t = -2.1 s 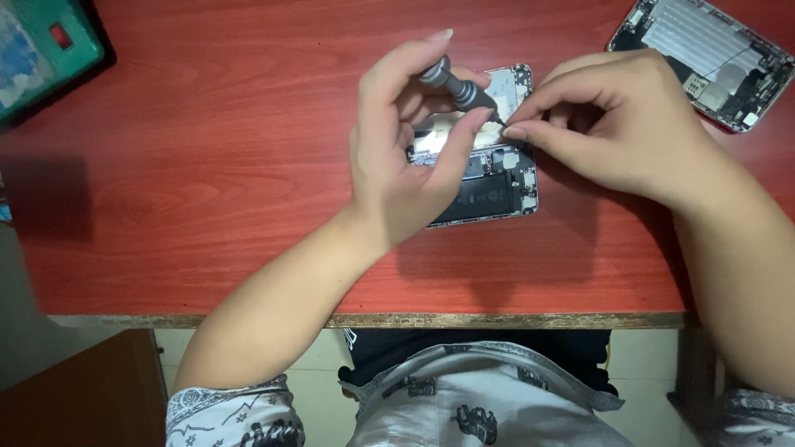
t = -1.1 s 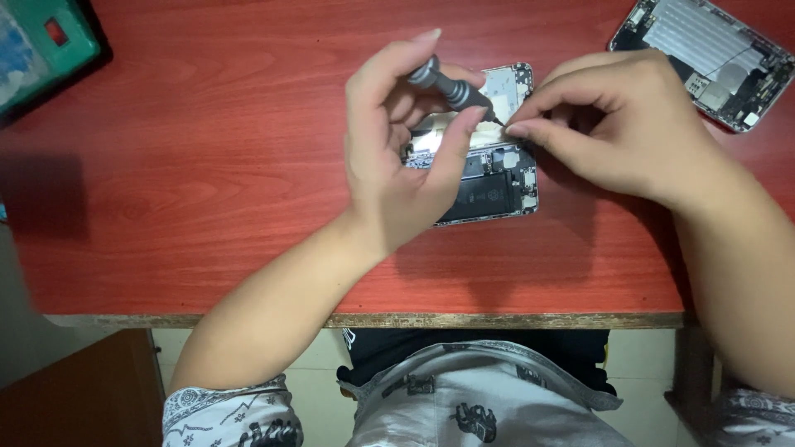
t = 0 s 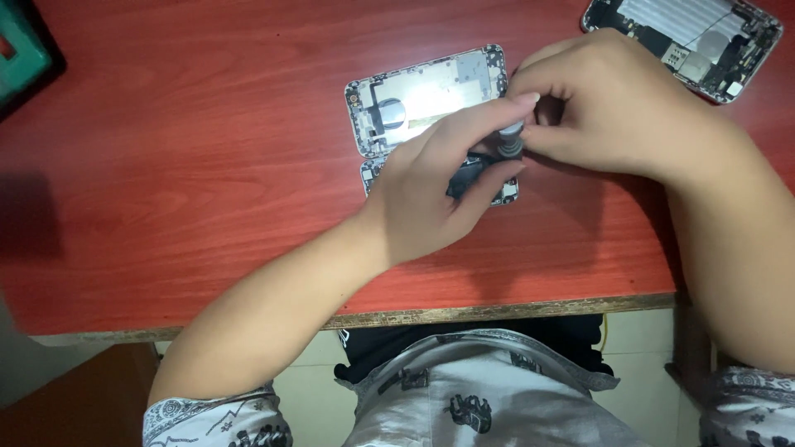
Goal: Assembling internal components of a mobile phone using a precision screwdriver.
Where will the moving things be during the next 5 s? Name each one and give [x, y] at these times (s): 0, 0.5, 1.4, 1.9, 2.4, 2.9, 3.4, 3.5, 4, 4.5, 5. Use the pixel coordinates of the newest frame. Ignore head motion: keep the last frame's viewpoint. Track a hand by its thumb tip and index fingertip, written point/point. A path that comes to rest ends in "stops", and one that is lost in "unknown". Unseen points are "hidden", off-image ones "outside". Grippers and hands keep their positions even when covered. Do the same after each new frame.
gray precision screwdriver: [511, 140] [515, 152] [523, 173] [523, 164] [522, 158] [521, 152] [521, 148] [520, 152] [522, 151] hidden hidden
left hand: [515, 163]/[524, 110] [488, 197]/[562, 173] [462, 205]/[562, 177] [483, 177]/[566, 171] [518, 165]/[548, 127] [517, 164]/[543, 119] [521, 164]/[543, 116] [519, 163]/[544, 117] [522, 163]/[545, 116] [505, 161]/[563, 141] [522, 166]/[564, 139]
right hand: [536, 122]/[529, 133] [509, 137]/[511, 135] [496, 136]/[510, 135] [516, 131]/[513, 136] [545, 128]/[517, 134] [539, 124]/[521, 141] [536, 123]/[522, 138] [539, 124]/[521, 136] [538, 123]/[524, 140] [545, 137]/[523, 138] [545, 138]/[520, 139]

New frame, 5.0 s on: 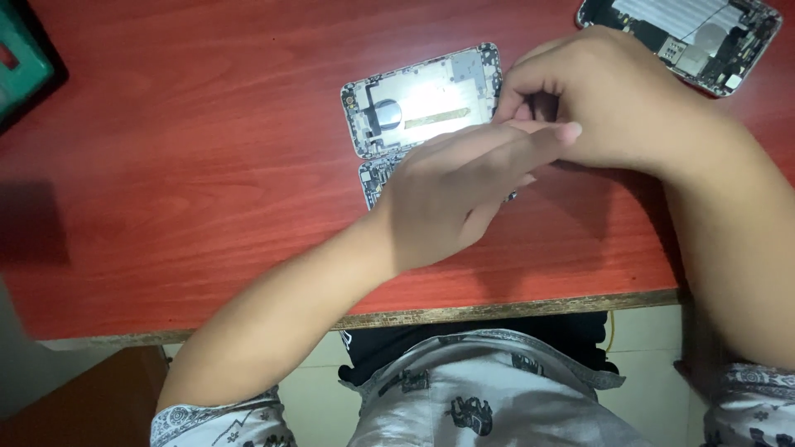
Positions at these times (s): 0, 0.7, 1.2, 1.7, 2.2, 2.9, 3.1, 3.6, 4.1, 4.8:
gray precision screwdriver: hidden hidden [524, 160] [517, 151] [510, 142] [502, 131] [506, 134] [510, 142] [515, 151] [517, 156]
left hand: [518, 164]/[557, 137] [495, 164]/[559, 140] [522, 161]/[546, 125] [510, 157]/[553, 137] [521, 159]/[531, 105] [513, 157]/[508, 88] [512, 161]/[515, 92] [525, 175]/[548, 132] [522, 163]/[536, 113] [523, 164]/[541, 116]
right hand: [541, 136]/[517, 138] [540, 135]/[517, 139] [538, 128]/[517, 134] [529, 132]/[517, 136] [531, 126]/[537, 132] [527, 119]/[535, 125] [533, 118]/[522, 127] [535, 132]/[516, 135] [538, 122]/[519, 135] [537, 123]/[515, 132]

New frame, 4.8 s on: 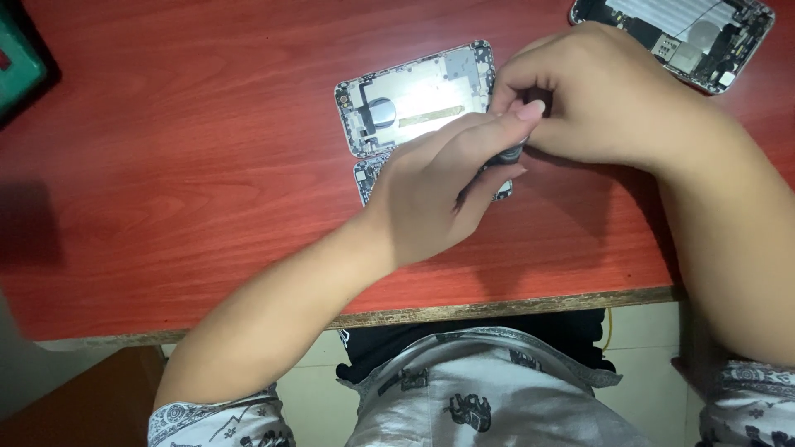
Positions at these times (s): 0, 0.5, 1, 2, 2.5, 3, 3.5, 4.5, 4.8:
left hand: [516, 162]/[532, 114] [515, 161]/[533, 116] [509, 167]/[540, 128] [516, 166]/[534, 119] [515, 165]/[533, 121] [517, 160]/[533, 116] stops

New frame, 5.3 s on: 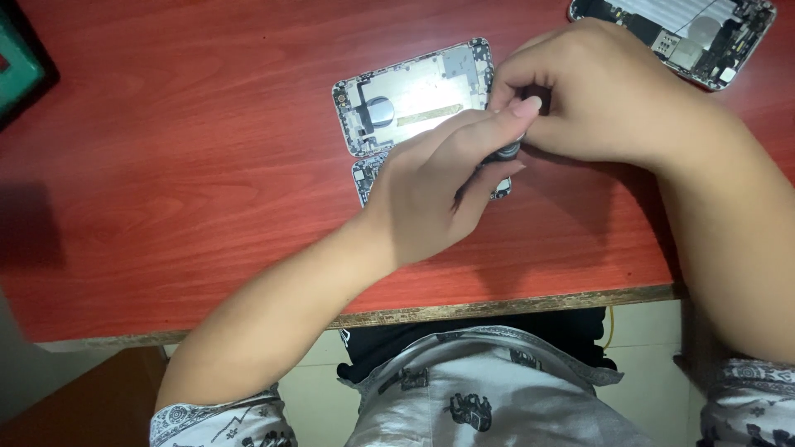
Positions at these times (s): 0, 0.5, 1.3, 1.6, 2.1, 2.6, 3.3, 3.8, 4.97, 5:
gray precision screwdriver: [507, 149] [507, 150] [507, 146] [507, 145] hidden hidden hidden hidden [498, 127] [500, 131]
left hand: [513, 158]/[525, 111] [512, 160]/[525, 112] [514, 157]/[524, 109] [513, 158]/[527, 108] [494, 173]/[552, 167] [485, 178]/[567, 146] [458, 202]/[543, 162] [455, 210]/[541, 166] [502, 151]/[507, 84] [503, 153]/[515, 91]
right hand: [531, 117]/[512, 131] [528, 118]/[506, 127] [528, 116]/[509, 130] [532, 117]/[510, 128] [497, 127]/[502, 131] [507, 130]/[513, 130] [525, 121]/[509, 126] [491, 129]/[501, 133] [518, 114]/[522, 124] [518, 114]/[524, 125]

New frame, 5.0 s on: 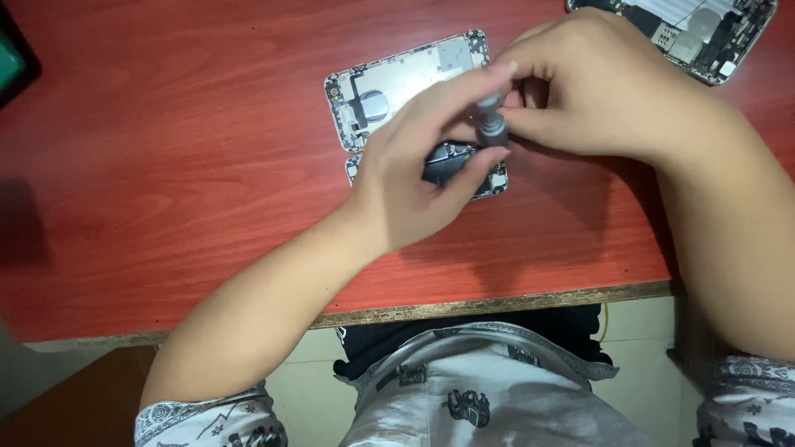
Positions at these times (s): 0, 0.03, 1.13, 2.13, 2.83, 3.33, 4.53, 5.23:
gray precision screwdriver: [492, 122] [495, 125] [506, 141] [499, 137] [500, 134] stops
left hand: [496, 146]/[501, 76] [498, 149]/[509, 83] [501, 158]/[526, 104] [499, 153]/[520, 100] stops
right hand: [513, 109]/[518, 118] [513, 108]/[519, 120] [532, 109]/[508, 124] [515, 111]/[509, 123] stops

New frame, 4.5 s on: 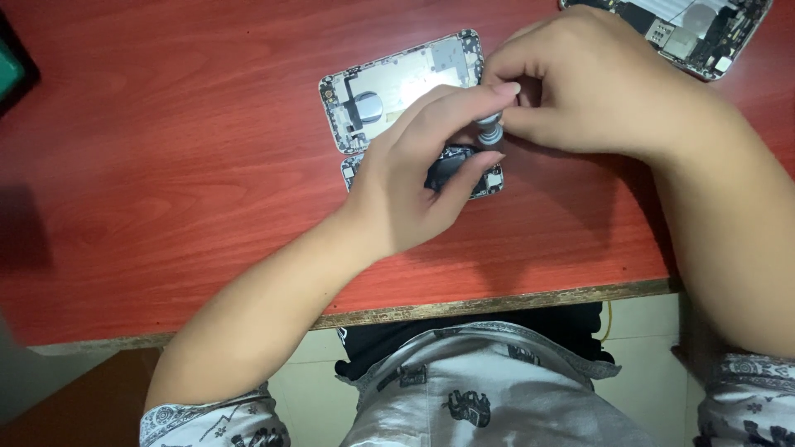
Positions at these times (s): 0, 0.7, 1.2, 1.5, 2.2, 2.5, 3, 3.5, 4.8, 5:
gray precision screwdriver: [489, 129] [490, 128] [492, 130] [492, 129] [493, 131] [490, 130] [491, 130] hidden [506, 168] [502, 157]
left hand: [491, 146]/[507, 96] [491, 146]/[510, 96] [493, 147]/[512, 97] [493, 145]/[511, 95] [494, 150]/[514, 97] [490, 148]/[511, 97] [491, 146]/[512, 95] [479, 177]/[534, 130] [461, 201]/[542, 181] [463, 209]/[539, 162]
right hand: [506, 110]/[517, 115] [506, 110]/[520, 115] [510, 110]/[515, 117] [510, 112]/[518, 115] [510, 111]/[512, 116] [508, 109]/[514, 114] [512, 110]/[529, 114] [521, 119]/[495, 127] [504, 208]/[501, 217] [500, 208]/[503, 223]

